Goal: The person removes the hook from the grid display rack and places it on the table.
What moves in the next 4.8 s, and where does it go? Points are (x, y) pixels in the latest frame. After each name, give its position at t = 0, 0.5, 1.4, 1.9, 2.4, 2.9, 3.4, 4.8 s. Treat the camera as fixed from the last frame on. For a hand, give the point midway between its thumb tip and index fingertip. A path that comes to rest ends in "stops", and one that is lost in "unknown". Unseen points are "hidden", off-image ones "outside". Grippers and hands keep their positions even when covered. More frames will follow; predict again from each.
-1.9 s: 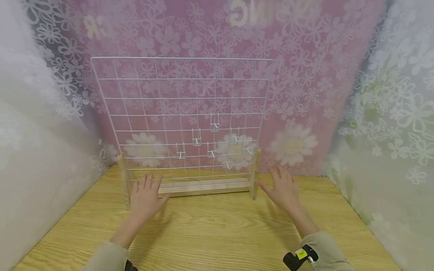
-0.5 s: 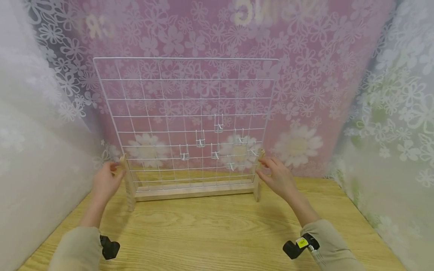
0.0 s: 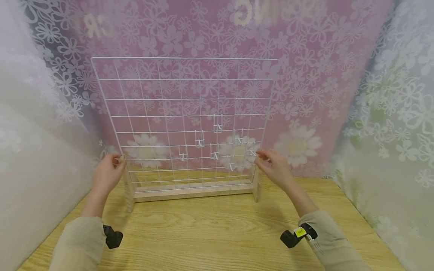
white metal hook: (240, 140) (240, 140) (240, 140) (240, 140) (240, 141) (240, 141) (239, 140) (230, 150)
right hand: (259, 157) (258, 150) (255, 143) (249, 138) (242, 138) (242, 138) (241, 137) (237, 155)

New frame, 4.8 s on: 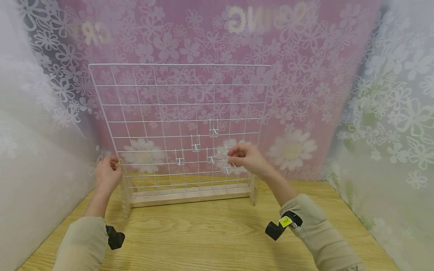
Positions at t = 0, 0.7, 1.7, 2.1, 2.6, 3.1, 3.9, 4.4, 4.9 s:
white metal hook: (226, 154) (209, 178) (195, 207) (195, 215) (195, 223) (195, 228) (196, 230) stops
right hand: (232, 158) (219, 181) (205, 209) (205, 216) (204, 223) (205, 227) (205, 230) (208, 227) (218, 214)

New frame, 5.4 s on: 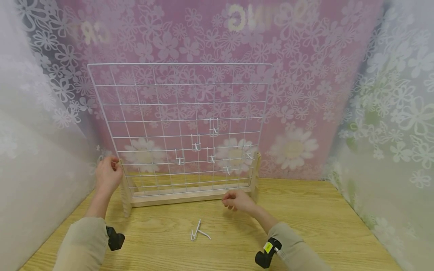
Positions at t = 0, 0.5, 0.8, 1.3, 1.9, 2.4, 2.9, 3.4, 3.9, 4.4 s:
white metal hook: (227, 170) (227, 170) (227, 170) (227, 170) (228, 171) (227, 170) (227, 171) (229, 170) (230, 170) (232, 179)
right hand: (228, 201) (234, 188) (237, 181) (237, 171) (232, 167) (231, 168) (232, 168) (233, 167) (235, 168) (236, 179)

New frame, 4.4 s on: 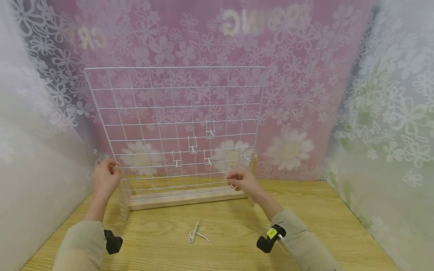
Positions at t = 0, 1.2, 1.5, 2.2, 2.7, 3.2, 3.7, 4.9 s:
white metal hook: (229, 181) (225, 199) (222, 205) (218, 216) (216, 223) (216, 226) (216, 229) (217, 230)
right hand: (233, 180) (230, 202) (229, 207) (226, 219) (224, 224) stops

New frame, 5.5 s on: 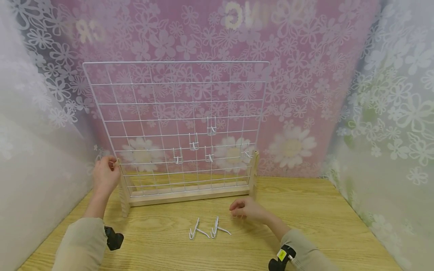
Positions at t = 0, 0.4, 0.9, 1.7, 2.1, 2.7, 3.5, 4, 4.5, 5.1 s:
right hand: (236, 211) (242, 200) (249, 190) (258, 174) (260, 167) (259, 160) (256, 154) (253, 154) stops

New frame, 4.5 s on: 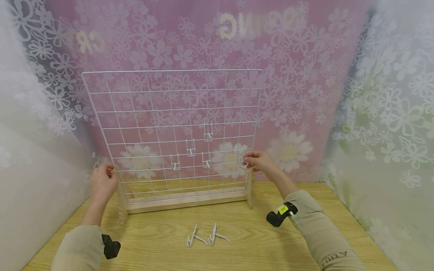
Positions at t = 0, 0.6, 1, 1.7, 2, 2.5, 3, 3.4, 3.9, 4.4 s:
white metal hook: (243, 160) (243, 158) (246, 159) (250, 171) (251, 178) (249, 189) (244, 200) (242, 210) (240, 222) (238, 228)
right hand: (248, 158) (249, 157) (251, 159) (255, 172) (256, 178) (255, 189) (254, 203) (252, 213) (250, 223) (248, 228)

